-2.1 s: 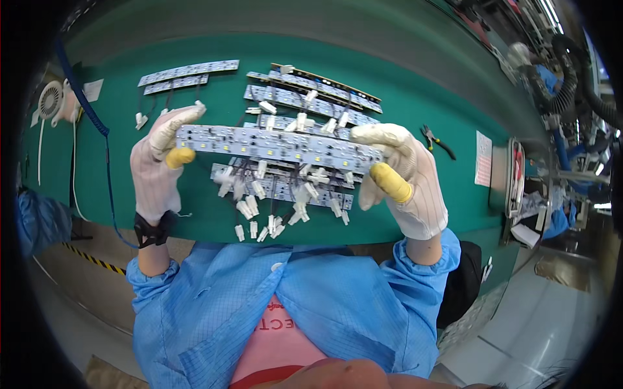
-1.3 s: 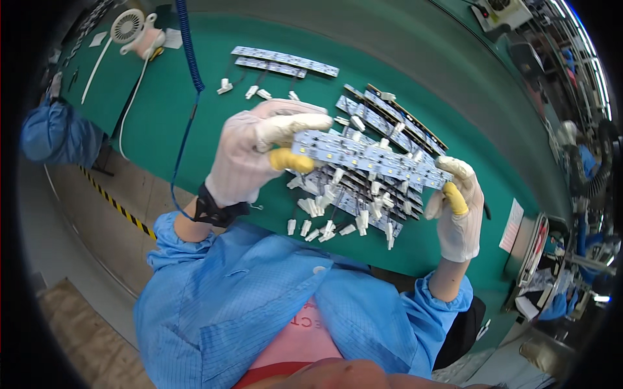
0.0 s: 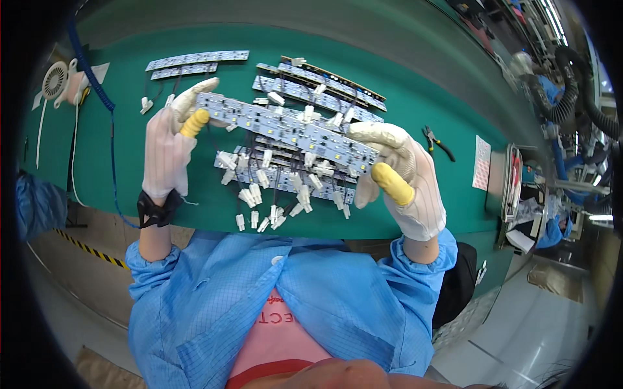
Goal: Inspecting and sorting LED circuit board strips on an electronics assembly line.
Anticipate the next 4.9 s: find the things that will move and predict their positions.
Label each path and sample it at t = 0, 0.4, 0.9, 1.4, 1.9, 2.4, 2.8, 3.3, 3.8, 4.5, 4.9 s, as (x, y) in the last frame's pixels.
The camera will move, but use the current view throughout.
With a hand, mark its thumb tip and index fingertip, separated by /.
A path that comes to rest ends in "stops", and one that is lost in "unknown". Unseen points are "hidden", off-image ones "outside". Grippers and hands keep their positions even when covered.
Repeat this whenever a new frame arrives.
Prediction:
LED circuit board strip with white connectors: (287, 130) (299, 133) (296, 126) (284, 116) (209, 51) (202, 52) stops
LED circuit board strip with white connectors: (335, 77) (335, 77) (335, 77) (335, 77) (330, 76) (294, 133) (314, 141) (309, 140) (290, 140) (290, 139) (293, 134)
left hand: (203, 118)/(206, 92) (224, 166)/(229, 114) (192, 130)/(207, 96) (191, 114)/(228, 106) (161, 51)/(166, 44) (229, 123)/(255, 117) (255, 168)/(255, 118) (247, 173)/(239, 123) (208, 142)/(212, 110) (199, 124)/(199, 98) (223, 156)/(216, 108)
right hand: (373, 163)/(361, 130) (386, 124)/(366, 116) (390, 144)/(367, 145) (399, 127)/(367, 125) (369, 87)/(366, 84) (348, 153)/(351, 136) (388, 140)/(378, 128) (408, 145)/(392, 127) (387, 150)/(381, 132) (388, 155)/(378, 131) (393, 135)/(382, 119)

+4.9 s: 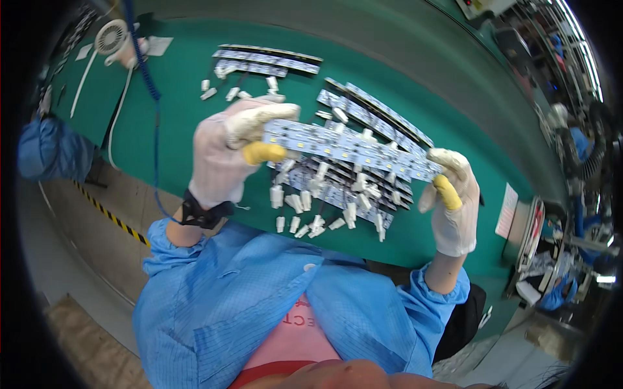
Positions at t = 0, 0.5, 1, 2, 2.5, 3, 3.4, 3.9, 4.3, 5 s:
LED circuit board strip with white connectors: (354, 151) (354, 141) (363, 146) (355, 141) (361, 137) (347, 133) (347, 132) (274, 45) (271, 40) (271, 40)
LED circuit board strip with white connectors: (391, 114) (391, 114) (391, 114) (391, 114) (391, 114) (391, 114) (391, 114) (386, 113) (372, 151) (372, 164)
left hand: (288, 156)/(286, 110) (288, 129)/(290, 92) (300, 159)/(299, 113) (284, 125)/(287, 90) (268, 136)/(286, 110) (252, 114)/(261, 87) (272, 115)/(292, 84) (218, 39)/(225, 30) (302, 139)/(308, 110) (310, 178)/(313, 133)
right hand: (440, 170)/(431, 153) (435, 174)/(428, 154) (443, 166)/(430, 147) (442, 172)/(425, 152) (444, 156)/(423, 155) (443, 161)/(410, 172) (429, 169)/(419, 148) (422, 148)/(425, 133) (434, 183)/(443, 155) (449, 175)/(435, 157)

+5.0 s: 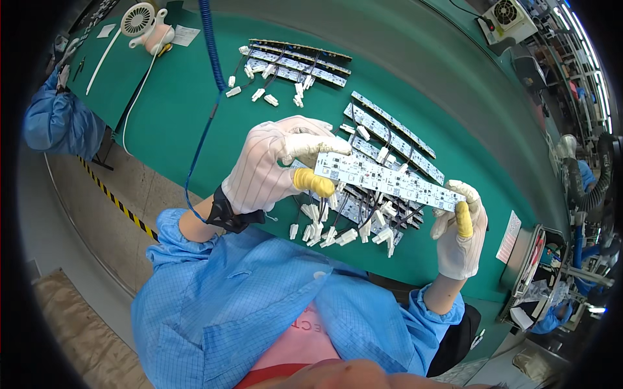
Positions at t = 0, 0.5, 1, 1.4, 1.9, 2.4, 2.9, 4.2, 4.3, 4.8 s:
LED circuit board strip with white connectors: (391, 183) (382, 175) (369, 174) (362, 167) (364, 171) (362, 167) (366, 168) (362, 168) (358, 169) (355, 171)
cutting pliers with black and yellow handles: (483, 211) (483, 211) (483, 211) (483, 211) (483, 211) (483, 211) (483, 211) (470, 203) (463, 213) (445, 213)
left hand: (334, 191)/(341, 147) (322, 161)/(323, 136) (300, 160)/(313, 124) (292, 120)/(299, 108) (291, 134)/(301, 109) (288, 119)/(298, 101) (289, 139)/(302, 107) (309, 120)/(322, 116) (309, 127)/(319, 124) (312, 130)/(322, 121)
right hand: (462, 201)/(450, 182) (462, 207)/(447, 183) (448, 206)/(440, 189) (455, 215)/(436, 191) (444, 213)/(439, 192) (446, 218)/(438, 187) (451, 212)/(442, 187) (467, 210)/(471, 200) (452, 217)/(461, 204) (431, 223)/(442, 205)

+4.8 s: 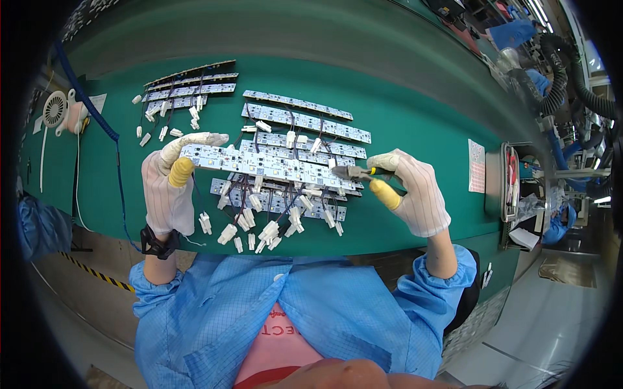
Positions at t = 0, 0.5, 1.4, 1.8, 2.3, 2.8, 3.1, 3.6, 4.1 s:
cutting pliers with black and yellow handles: (368, 173) (415, 147) stops
left hand: (198, 150)/(211, 135) (202, 156)/(215, 136) (189, 153)/(195, 129) (194, 168)/(192, 131) (222, 187)/(217, 139) (216, 184)/(216, 139) (211, 171)/(209, 128) (197, 139)/(199, 115) (204, 181)/(201, 126)
right hand: (368, 187)/(374, 163) (398, 155)/(389, 131) (367, 177)/(353, 156) (366, 169)/(359, 151) (369, 154)/(361, 137) (370, 154)/(359, 144) (366, 160)/(360, 139) (356, 193)/(341, 157) (365, 156)/(355, 137)

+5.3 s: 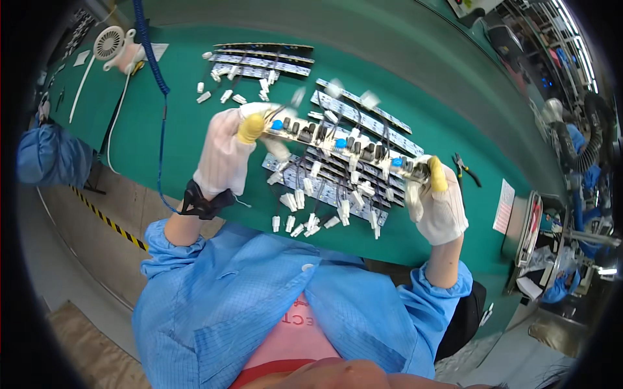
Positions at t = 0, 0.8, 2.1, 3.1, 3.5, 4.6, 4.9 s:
LED circuit board strip with white connectors: (346, 148) (260, 37) stops
LED circuit board strip with white connectors: (366, 105) (365, 111) (383, 131) (349, 154) (343, 151) (390, 116) (448, 124)
left hand: (269, 134)/(272, 108) (254, 78)/(267, 57) (258, 120)/(283, 78) (280, 166)/(286, 119) (262, 140)/(272, 121) (323, 98)/(331, 85) (394, 96)/(400, 86)
right hand: (437, 156)/(409, 160) (412, 135)/(416, 121) (461, 163)/(460, 144) (437, 173)/(431, 152) (435, 174)/(423, 156) (469, 169)/(459, 146) (497, 189)/(497, 160)

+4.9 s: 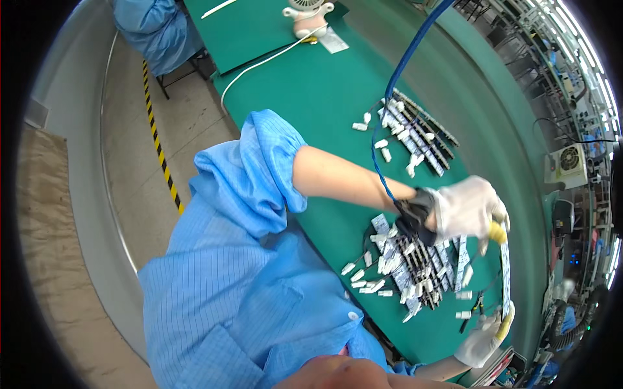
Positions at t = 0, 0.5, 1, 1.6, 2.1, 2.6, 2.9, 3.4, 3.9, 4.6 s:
LED circuit board strip with white connectors: (505, 269) (496, 268) (451, 250) (444, 261) (443, 253) (445, 250) (443, 250) (444, 249) (448, 252) (448, 244)
left hand: (500, 242)/(502, 234) (488, 246)/(498, 232) (434, 222)/(425, 200) (410, 245)/(421, 214) (406, 216)/(418, 190) (411, 188)/(411, 171) (408, 190)/(408, 170) (406, 194)/(412, 176) (420, 240)/(435, 207) (418, 222)/(429, 189)
right hand: (498, 326)/(509, 306) (498, 324)/(507, 305) (487, 291)/(478, 278) (482, 302)/(482, 281) (479, 297)/(477, 279) (479, 299)/(472, 280) (478, 299)/(475, 279) (476, 296)/(475, 279) (478, 289)/(479, 272) (482, 284)/(477, 270)

